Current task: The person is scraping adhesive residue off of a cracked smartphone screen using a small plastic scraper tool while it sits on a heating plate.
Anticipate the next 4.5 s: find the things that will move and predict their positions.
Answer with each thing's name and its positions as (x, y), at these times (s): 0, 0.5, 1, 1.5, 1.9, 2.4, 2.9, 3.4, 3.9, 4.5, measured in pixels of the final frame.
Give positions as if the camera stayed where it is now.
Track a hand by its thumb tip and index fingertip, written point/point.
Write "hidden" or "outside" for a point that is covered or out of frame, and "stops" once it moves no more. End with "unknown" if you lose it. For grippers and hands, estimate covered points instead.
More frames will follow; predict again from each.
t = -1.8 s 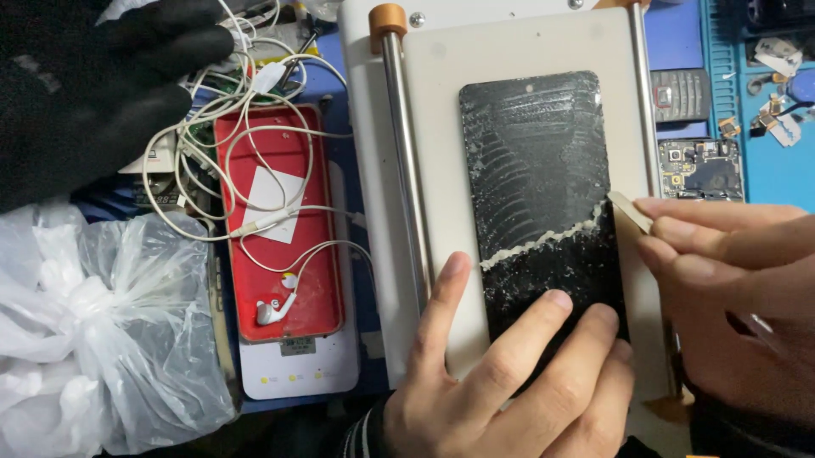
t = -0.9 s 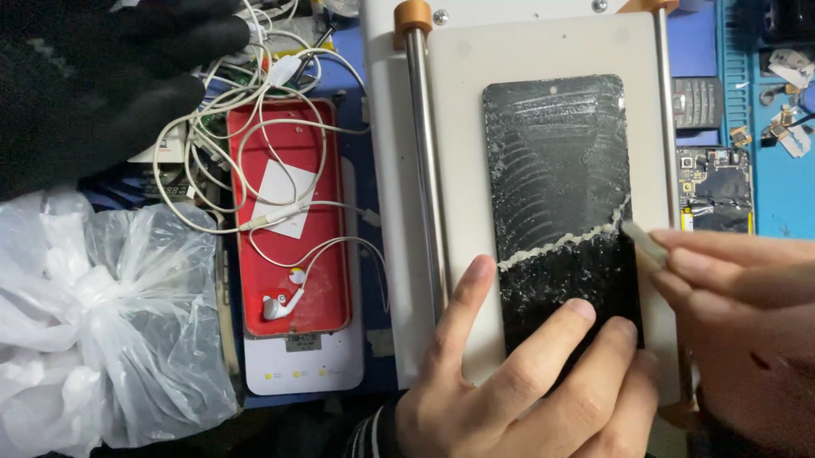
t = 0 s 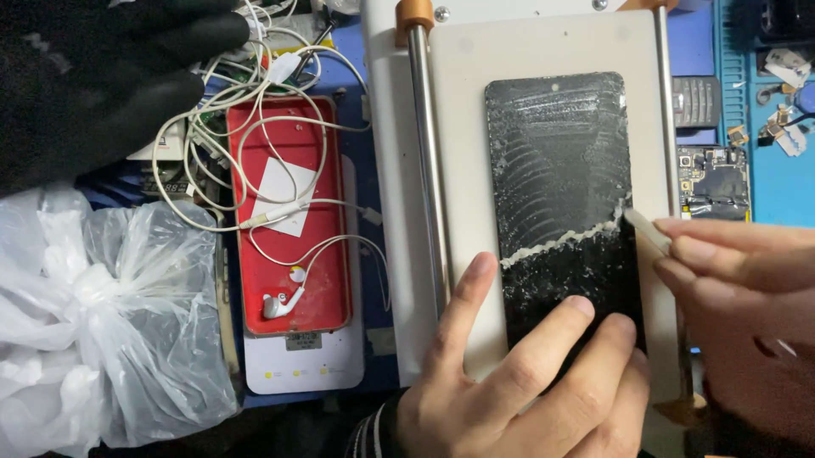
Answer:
thin flat-bladed scraper tool: (653, 235) (650, 234) (694, 267) (661, 245) (679, 259) (672, 251) (673, 253) (668, 252) (652, 252) (649, 238)
left hand: (637, 357)/(645, 348) (634, 361)/(641, 352) (639, 345)/(648, 354) (631, 344)/(638, 338) (626, 341)/(639, 337) (625, 346)/(636, 339) (622, 343)/(631, 340) (621, 341)/(633, 341) (626, 348)/(633, 344) (631, 352)/(637, 349)
right hand: (583, 321)/(605, 292) (637, 298)/(648, 277) (704, 313)/(719, 303) (712, 268)/(695, 256) (729, 282)/(721, 263) (705, 305)/(739, 270) (711, 319)/(737, 266) (728, 325)/(737, 279) (684, 291)/(714, 272) (726, 302)/(692, 265)

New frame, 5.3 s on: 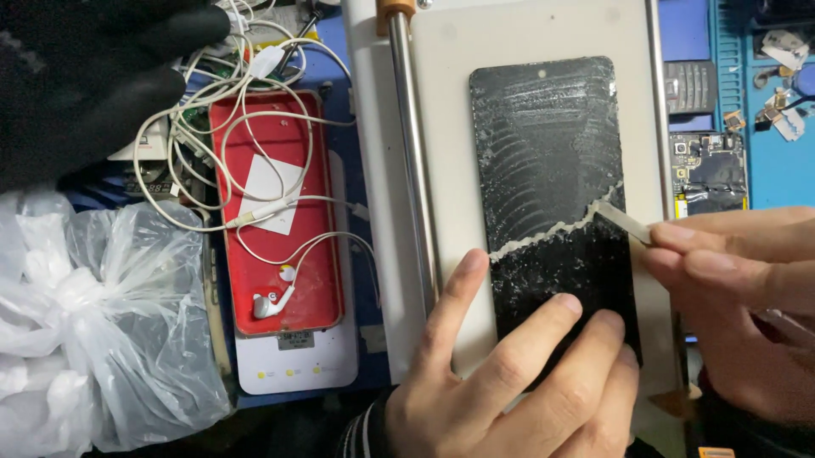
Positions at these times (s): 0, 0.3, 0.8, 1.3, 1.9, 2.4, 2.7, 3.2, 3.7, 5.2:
thin flat-bladed scraper tool: (632, 226) (626, 227) (628, 226) (626, 219) (648, 235) (650, 232) (638, 213) (640, 213) (629, 211) (633, 218)
right hand: (636, 298)/(648, 274) (662, 268)/(671, 264) (662, 276)/(663, 261) (644, 263)/(669, 260) (675, 303)/(687, 257) (646, 297)/(658, 277) (621, 305)/(642, 278) (608, 306)/(631, 281) (624, 305)/(640, 261) (664, 299)/(643, 270)

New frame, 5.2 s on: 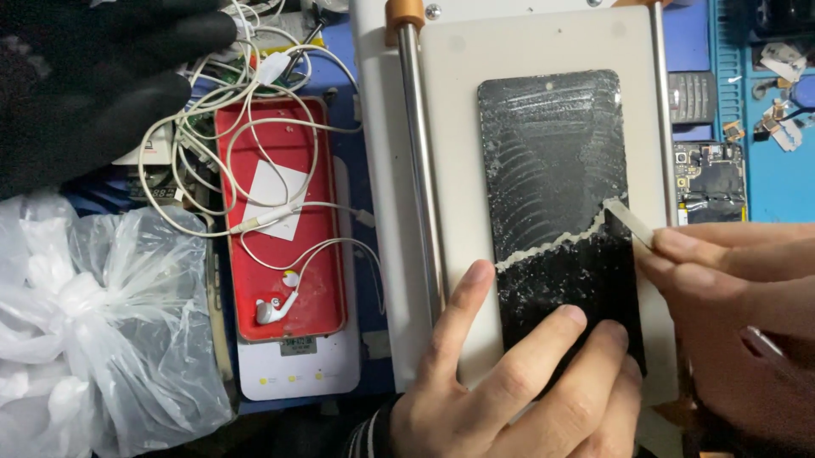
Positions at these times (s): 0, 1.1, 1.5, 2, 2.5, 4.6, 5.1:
thin flat-bladed scraper tool: (637, 226) (645, 236) (637, 212) (642, 218) (645, 221) (673, 253) (672, 250)
left hand: (631, 357)/(640, 352) (627, 353)/(633, 346) (626, 358)/(631, 349) (621, 350)/(632, 346) (623, 358)/(630, 355) (614, 338)/(626, 339) (617, 354)/(629, 348)
right hand: (666, 308)/(645, 279) (656, 317)/(659, 273) (650, 267)/(656, 252) (623, 312)/(636, 287) (670, 282)/(677, 269) (707, 300)/(708, 270) (731, 292)/(703, 268)

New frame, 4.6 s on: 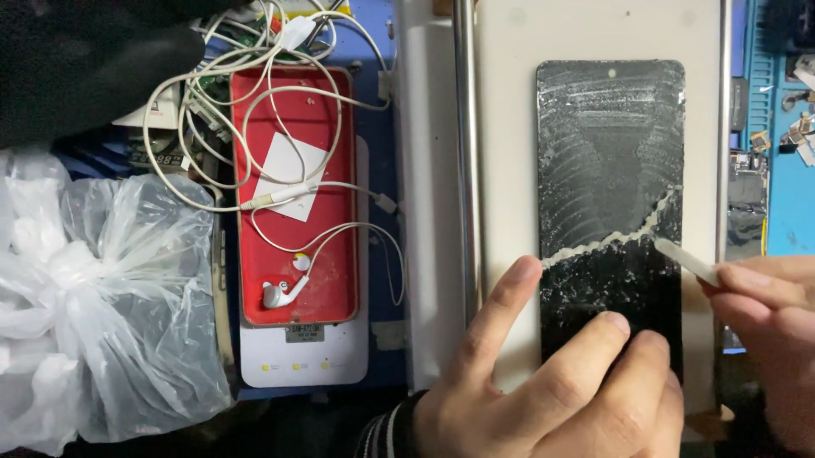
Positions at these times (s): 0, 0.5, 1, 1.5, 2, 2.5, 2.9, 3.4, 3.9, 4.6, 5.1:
thin flat-bladed scraper tool: (694, 265) (686, 260) (667, 260) (665, 253) (661, 254) (653, 254) (664, 266) (664, 259) (670, 265) (680, 272) (682, 269)
left hand: (662, 355)/(679, 358) (667, 373)/(681, 367) (669, 392)/(682, 366) (668, 388)/(684, 370) (676, 399)/(688, 374) (669, 386)/(680, 370) (676, 386)/(686, 374) (672, 395)/(684, 372) (676, 381)/(686, 373) (679, 385)/(693, 382) (678, 381)/(693, 378)
right hand: (724, 314)/(729, 285) (743, 308)/(714, 281) (743, 314)/(703, 284) (752, 316)/(715, 287) (714, 316)/(703, 288) (711, 302)/(692, 280) (706, 314)/(698, 283) (746, 316)/(703, 276) (721, 326)/(730, 277) (706, 323)/(732, 321) (724, 326)/(725, 292)

